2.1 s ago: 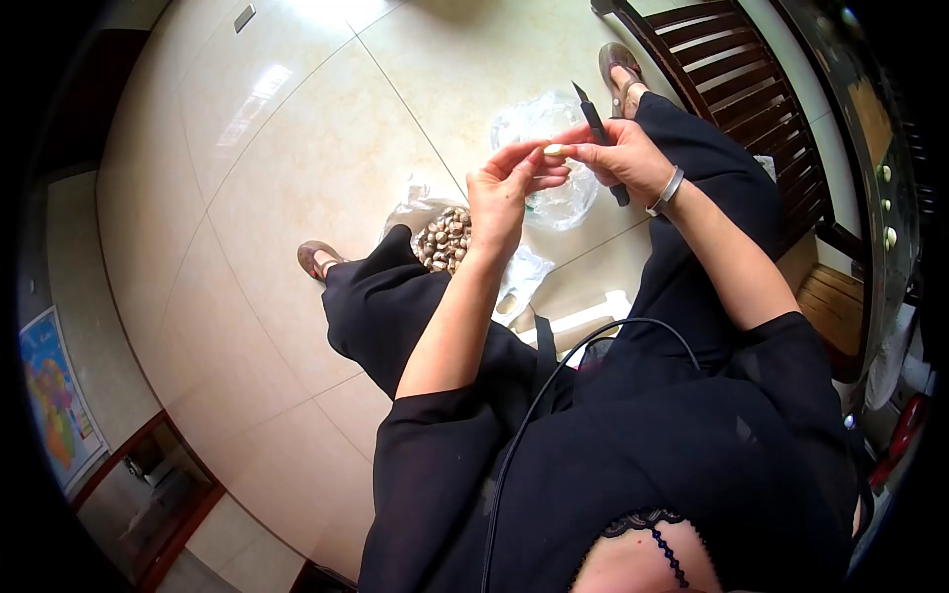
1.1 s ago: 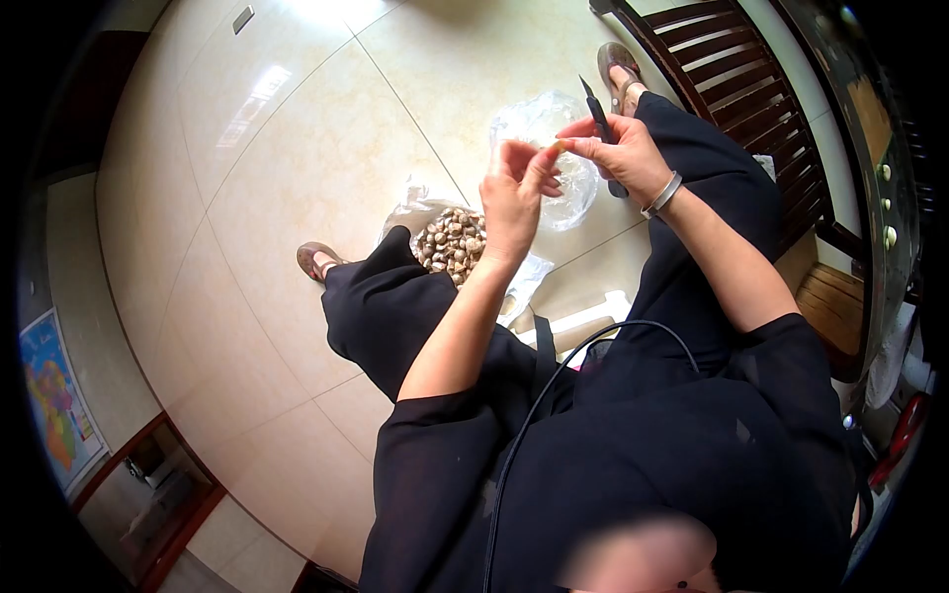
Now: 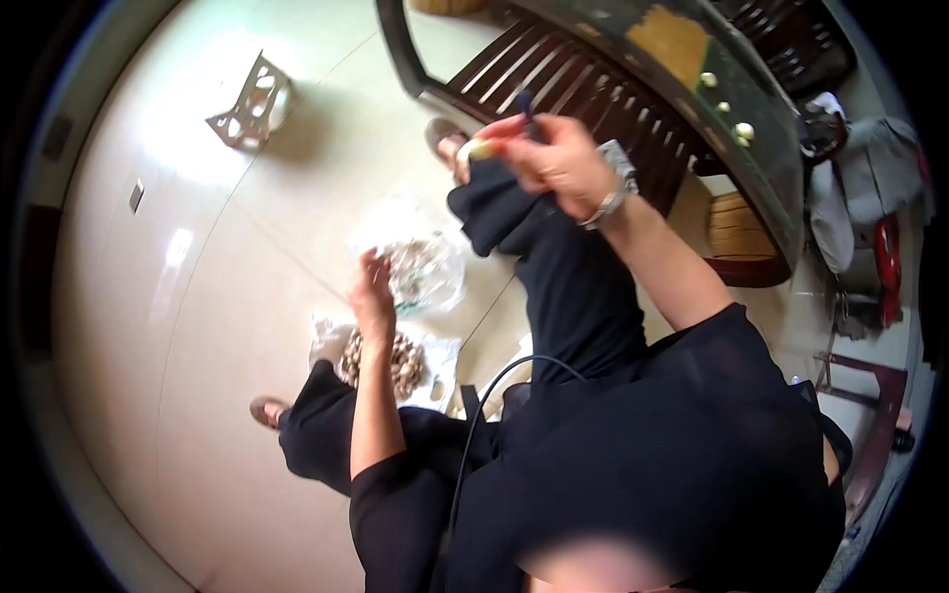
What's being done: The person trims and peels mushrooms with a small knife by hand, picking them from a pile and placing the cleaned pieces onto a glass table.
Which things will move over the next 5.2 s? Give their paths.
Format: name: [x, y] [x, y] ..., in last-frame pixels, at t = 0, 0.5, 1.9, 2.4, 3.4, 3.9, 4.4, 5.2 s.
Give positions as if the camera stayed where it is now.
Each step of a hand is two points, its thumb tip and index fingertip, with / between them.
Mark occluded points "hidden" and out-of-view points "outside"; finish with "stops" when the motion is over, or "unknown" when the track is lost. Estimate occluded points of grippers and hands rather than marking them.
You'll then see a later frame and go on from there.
small dark-handled knife: [529, 119] hidden [384, 216] [383, 220] [385, 295] [387, 280] [391, 255] [401, 275]
small pale peeled mushroom: [477, 150] [740, 128] hidden hidden hidden [745, 131] stops
small brown-and-cream mushroom: hidden hidden hidden [363, 388] [351, 361] [378, 319] [387, 305] [386, 302]
left hand: [385, 267]/[376, 251] [354, 306]/[354, 306] [370, 406]/[362, 400] [379, 389]/[365, 387] [355, 369]/[347, 356] [376, 329]/[374, 314] [380, 313]/[383, 297] [378, 308]/[379, 296]
right hand: [502, 143]/[486, 141] [747, 124]/[748, 125] [388, 242]/[384, 242] [387, 244]/[384, 245] [381, 323]/[387, 317] [381, 315]/[380, 306] [384, 284]/[384, 285] [390, 302]/[392, 286]

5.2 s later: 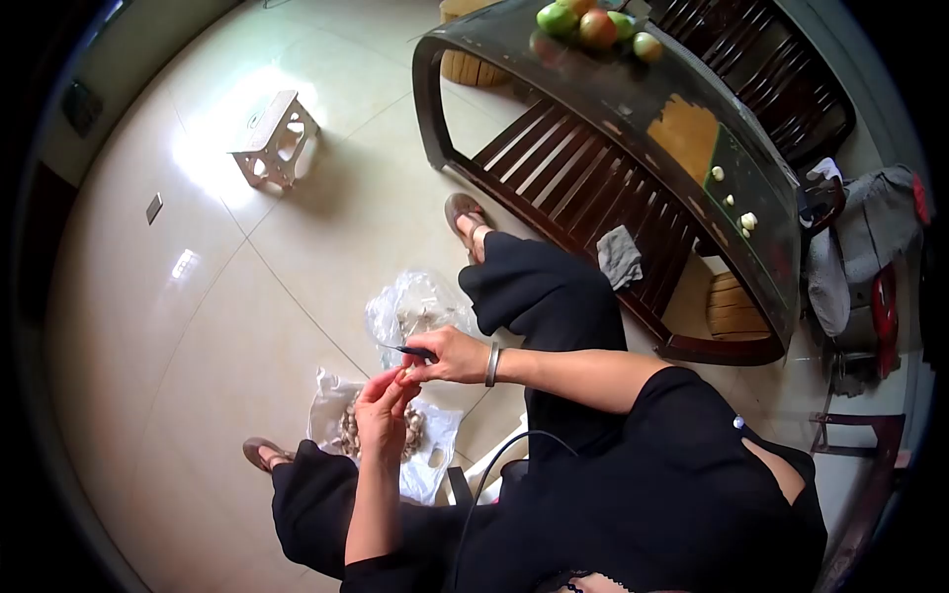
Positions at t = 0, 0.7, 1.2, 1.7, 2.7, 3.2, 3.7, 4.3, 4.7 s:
small dark-handled knife: [420, 353] [418, 343] [659, 12] hidden hidden [393, 319] [386, 363] [395, 369] [400, 368]
small brown-and-cream mushroom: [403, 375] hidden hidden hidden hidden [377, 359] [365, 369] [372, 367] [378, 366]
left hand: [395, 379]/[396, 368] [388, 371]/[395, 382] [390, 361]/[391, 367] [395, 358]/[392, 361] [396, 333]/[398, 340] [364, 371]/[369, 370] [364, 384]/[362, 379] [376, 383]/[358, 366] [381, 379]/[359, 360]
right hand: [408, 377]/[411, 362] [406, 373]/[411, 368] [654, 25]/[648, 12] [647, 2]/outside outside [400, 327]/[400, 327] [396, 370]/[389, 360] [404, 375]/[400, 364] [410, 374]/[405, 362]

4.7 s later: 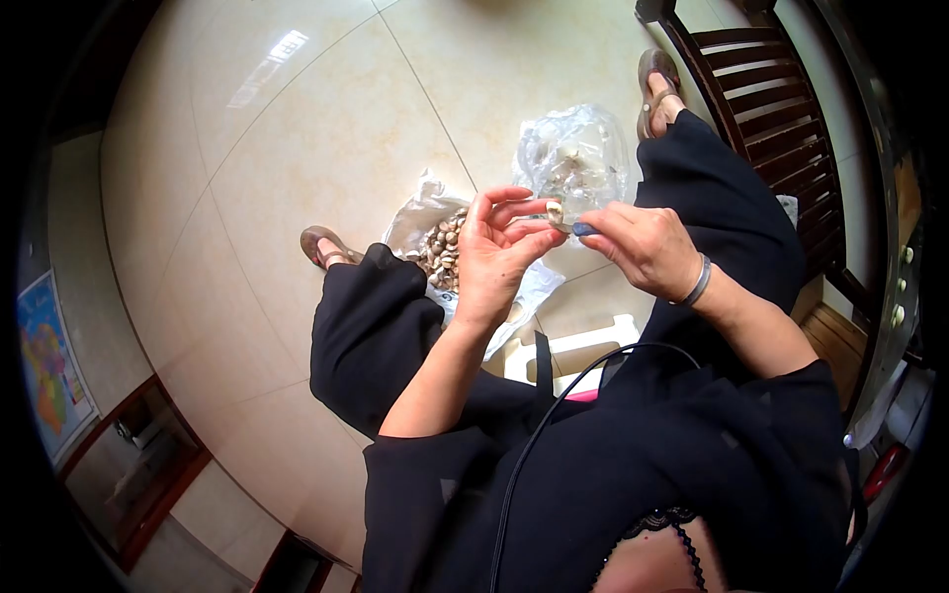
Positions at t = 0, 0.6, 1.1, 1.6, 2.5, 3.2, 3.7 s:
small brown-and-cream mushroom: [555, 212] [559, 210] [560, 208] [565, 209] [576, 213] [572, 229] [551, 200]
left hand: [553, 231]/[528, 193] [559, 228]/[530, 192] [561, 229]/[530, 193] [564, 231]/[535, 194] [569, 231]/[546, 198] [553, 219]/[572, 218] [531, 201]/[542, 192]

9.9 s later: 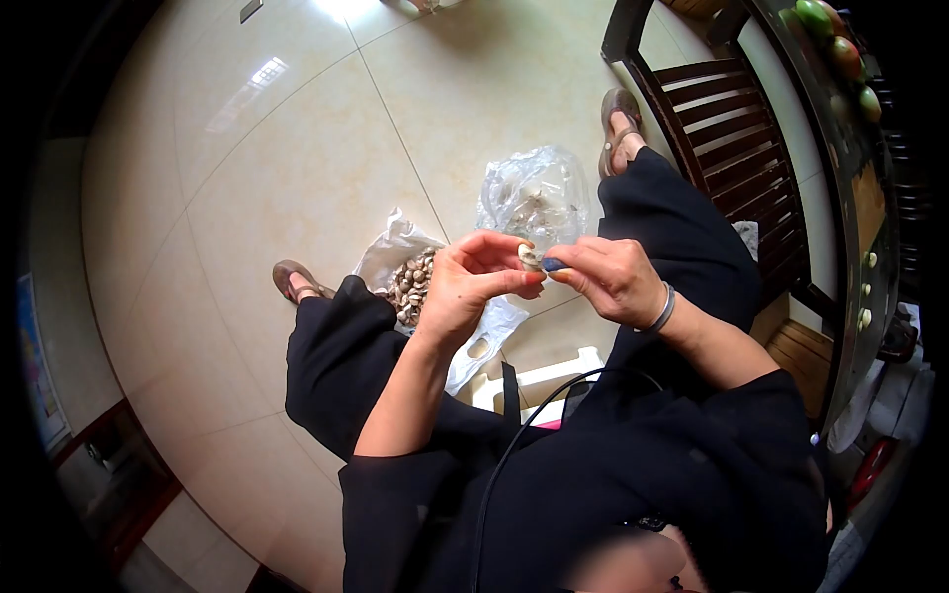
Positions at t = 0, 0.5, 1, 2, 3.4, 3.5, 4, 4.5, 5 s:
small dark-handled knife: [552, 264] [551, 262] [557, 257] [578, 233] [543, 239] [544, 240] [544, 240] [542, 241] [548, 238]
small brown-and-cream mushroom: [529, 256] [528, 255] [527, 252] [527, 258] [516, 238] [516, 238] [519, 238] [521, 237] [522, 230]
left hand: [528, 274]/[525, 247] [529, 273]/[524, 245] [527, 268]/[526, 236] [529, 273]/[528, 246] [502, 243]/[506, 237] [503, 243]/[508, 236] [507, 245]/[512, 238] [506, 243]/[508, 237] [505, 233]/[508, 230]
right hand: [561, 276]/[554, 258] [560, 276]/[554, 255] [558, 275]/[554, 240] [556, 239]/[556, 225] [555, 249]/[548, 246] [554, 252]/[546, 248] [555, 254]/[544, 247] [556, 255]/[548, 240] [553, 251]/[550, 240]

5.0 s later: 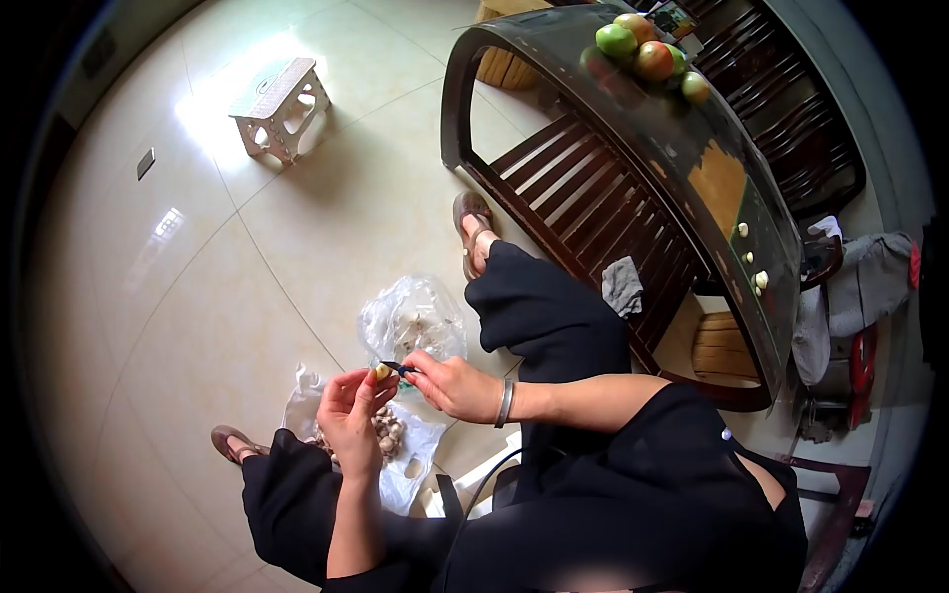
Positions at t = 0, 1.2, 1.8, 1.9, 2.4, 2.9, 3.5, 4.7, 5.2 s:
small brown-and-cream mushroom: [381, 371] [380, 367] [380, 367] [381, 366] [384, 369] [384, 368] [386, 369] [388, 385] [392, 388]
left hand: [367, 378]/[371, 373] [368, 376]/[372, 370] [368, 375]/[372, 369] [367, 375]/[373, 370] [371, 375]/[375, 373] [374, 374]/[378, 373] [374, 375]/[377, 374] [380, 398]/[385, 365] [388, 402]/[393, 374]
right hand: [412, 379]/[407, 370] [409, 380]/[405, 376] [409, 383]/[408, 379] [410, 382]/[405, 376] [408, 386]/[410, 371] [407, 382]/[406, 372] [406, 384]/[405, 374] [407, 387]/[407, 379] [404, 391]/[422, 384]

